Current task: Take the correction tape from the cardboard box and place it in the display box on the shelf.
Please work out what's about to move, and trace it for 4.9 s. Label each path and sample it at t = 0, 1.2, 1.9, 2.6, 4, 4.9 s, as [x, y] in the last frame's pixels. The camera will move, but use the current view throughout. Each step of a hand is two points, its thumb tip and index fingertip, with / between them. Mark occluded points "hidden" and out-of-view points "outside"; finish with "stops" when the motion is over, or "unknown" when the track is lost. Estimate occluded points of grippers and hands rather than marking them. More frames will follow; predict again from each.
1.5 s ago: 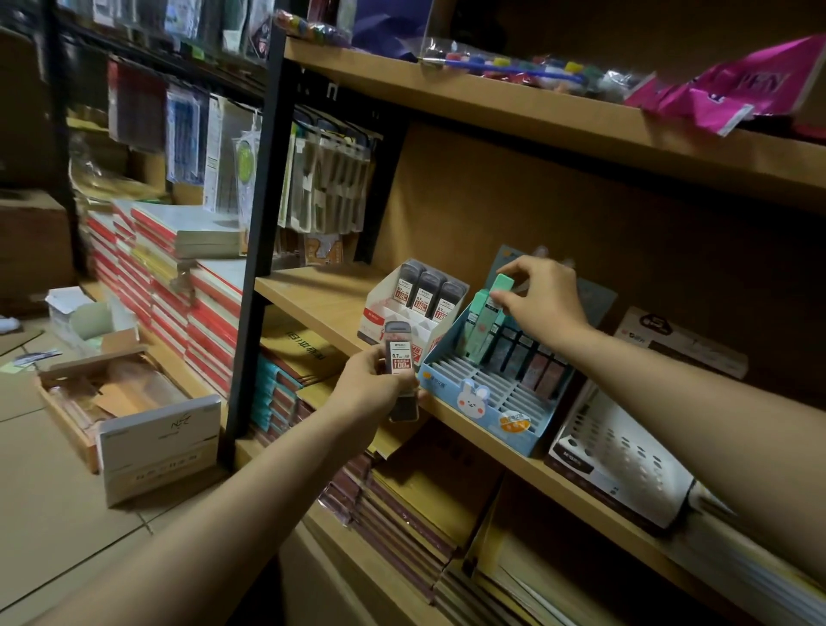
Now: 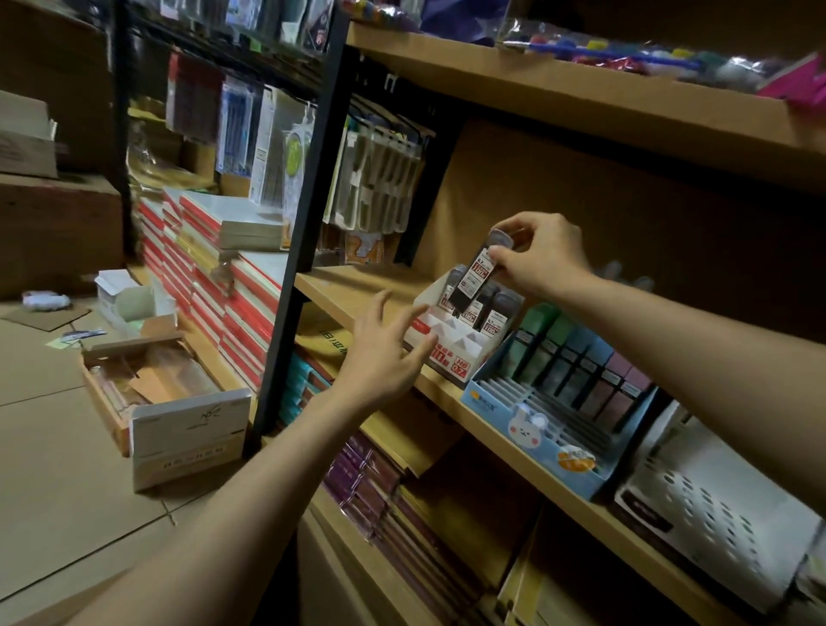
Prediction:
dark case with white label: [479, 272] [454, 297] hidden hidden hidden hidden
left hand: [439, 332]/[428, 300] [419, 397]/[430, 373] outside outside outside outside
right hand: [490, 246]/[491, 232] [455, 336]/[447, 321] outside outside outside outside

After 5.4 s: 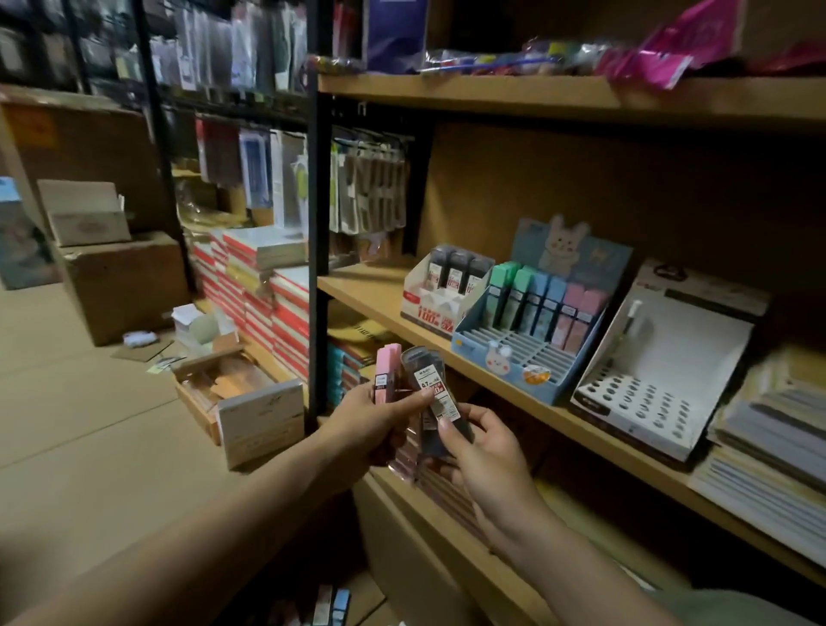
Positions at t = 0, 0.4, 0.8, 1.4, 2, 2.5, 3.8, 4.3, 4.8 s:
pink slim case: [388, 400] [410, 350] [405, 321] [336, 311] [331, 311] [343, 312] [389, 313] [488, 316] [570, 312]
pink slim case: hidden hidden hidden hidden hidden hidden hidden [453, 319] [474, 332]
dark case with white label: [435, 398] [460, 362] [452, 329] [459, 248] [433, 266] hidden hidden hidden hidden
dark case with white label: [419, 391] [450, 368] [442, 344] [373, 312] [368, 317] [381, 314] [429, 273] stops
left hand: [434, 393]/[427, 409] [457, 360]/[457, 366] [448, 330]/[445, 328] [365, 302]/[369, 308] [358, 302]/[360, 307] [369, 302]/[372, 308] [398, 315]/[395, 292] [458, 315]/[471, 308] [473, 327]/[480, 311]
right hand: [440, 418]/[444, 403] [455, 390]/[463, 374] [443, 301]/[439, 279] [466, 221]/[464, 213] [434, 250]/[437, 244] [391, 266]/[389, 255] [422, 239]/[423, 235] [496, 291]/[494, 277] [571, 295]/[574, 285]

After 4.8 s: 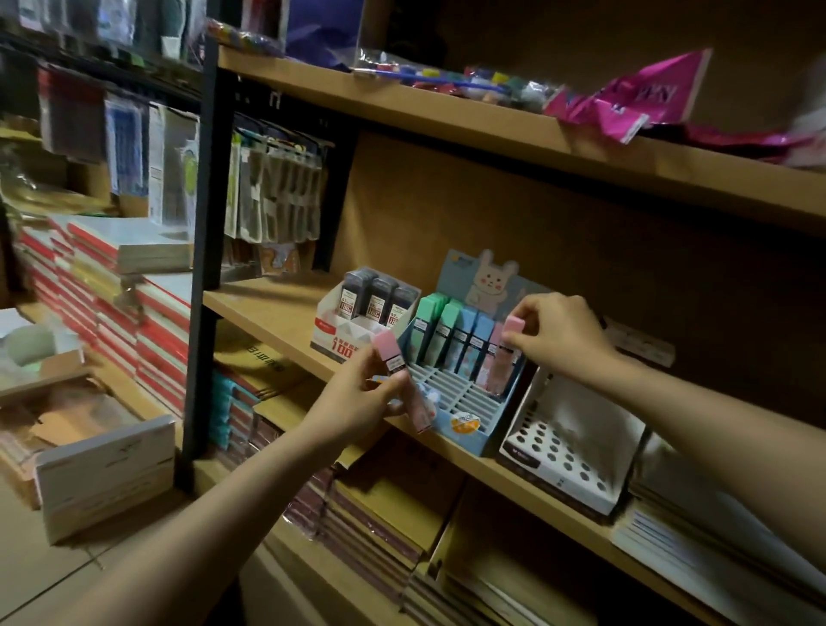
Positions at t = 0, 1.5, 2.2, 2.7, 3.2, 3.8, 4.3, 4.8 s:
pink slim case: [403, 378] [462, 366] [510, 360] [505, 367] [510, 372] stops
left hand: [401, 371]/[408, 351] [451, 377]/[454, 348] [444, 455]/[458, 394] [441, 457]/[458, 396] [310, 620]/[321, 605] outside outside outside
right hand: [502, 336]/[505, 326] [463, 332]/[461, 311] [512, 337]/[515, 320] [505, 355]/[516, 343] [359, 608]/[350, 577] outside outside outside

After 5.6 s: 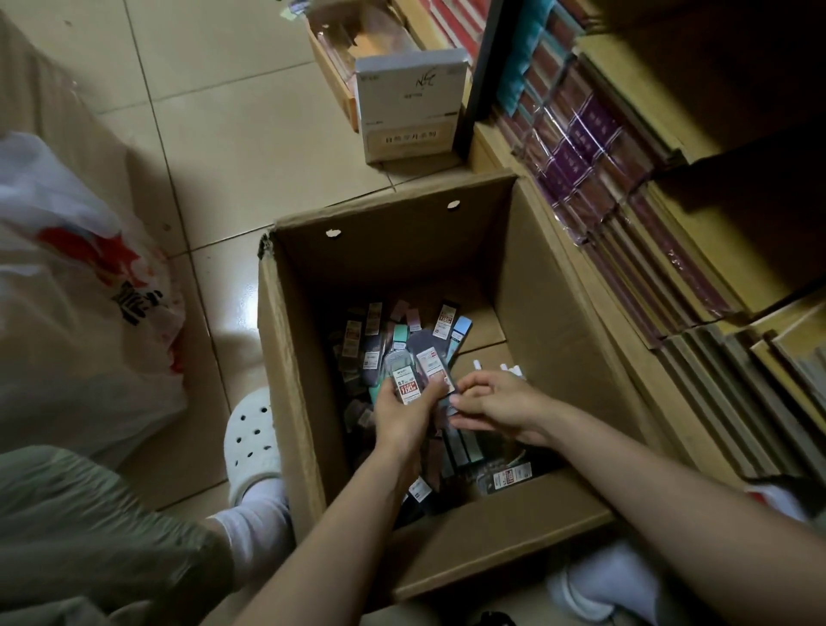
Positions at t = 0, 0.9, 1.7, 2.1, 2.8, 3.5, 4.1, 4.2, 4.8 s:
dark case with white label: [404, 382] [398, 382] outside outside outside outside outside outside outside
gray case with white label: [432, 365] [423, 373] outside outside outside outside outside outside outside
green slim case: hidden [475, 386] hidden hidden outside outside stops
left hand: [439, 379]/[428, 374] [434, 381]/[422, 375] outside outside outside outside outside outside outside
right hand: [451, 403]/[449, 398] [469, 390]/[474, 346] unknown

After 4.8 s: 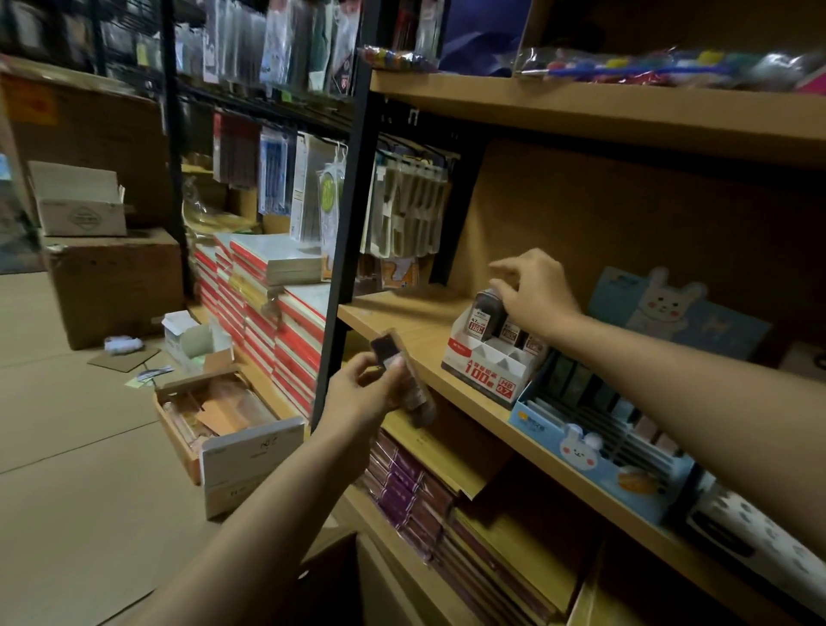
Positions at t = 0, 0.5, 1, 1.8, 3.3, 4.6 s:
dark case with white label: [404, 377] [465, 376] [502, 302] [541, 285] hidden hidden
left hand: [399, 361]/[399, 355] [470, 349]/[484, 349] [482, 348]/[464, 332] [502, 368]/[493, 318] [492, 401]/[496, 336] outside
right hand: [493, 277]/[490, 268] [473, 345]/[464, 333] [533, 294]/[539, 275] [546, 265]/[559, 248] [493, 320]/[484, 275] outside

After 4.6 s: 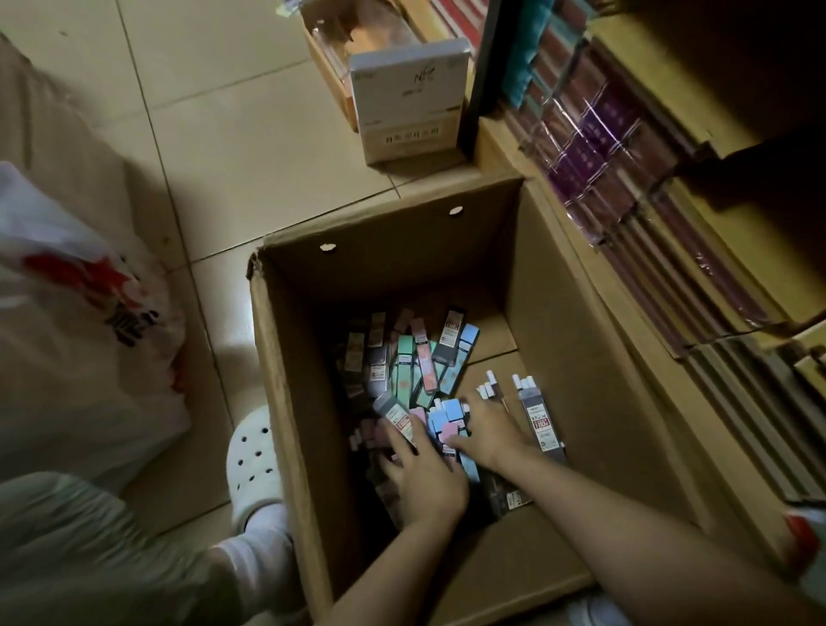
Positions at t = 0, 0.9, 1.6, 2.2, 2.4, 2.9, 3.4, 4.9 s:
pink slim case: [450, 439] [476, 422] [499, 401] outside outside outside hidden hidden
blue slim case: [458, 427] [463, 397] [488, 378] outside outside outside outside hidden
green slim case: hidden hidden [410, 376] [582, 237] [701, 137] outside outside outside
left hand: [449, 451]/[410, 409] [428, 408]/[408, 400] [407, 371]/[405, 375] [670, 171]/[642, 162] outside unknown
right hand: [445, 438]/[459, 403] [461, 412]/[474, 390] [489, 389]/[488, 378] outside/[814, 152] outside outside unknown

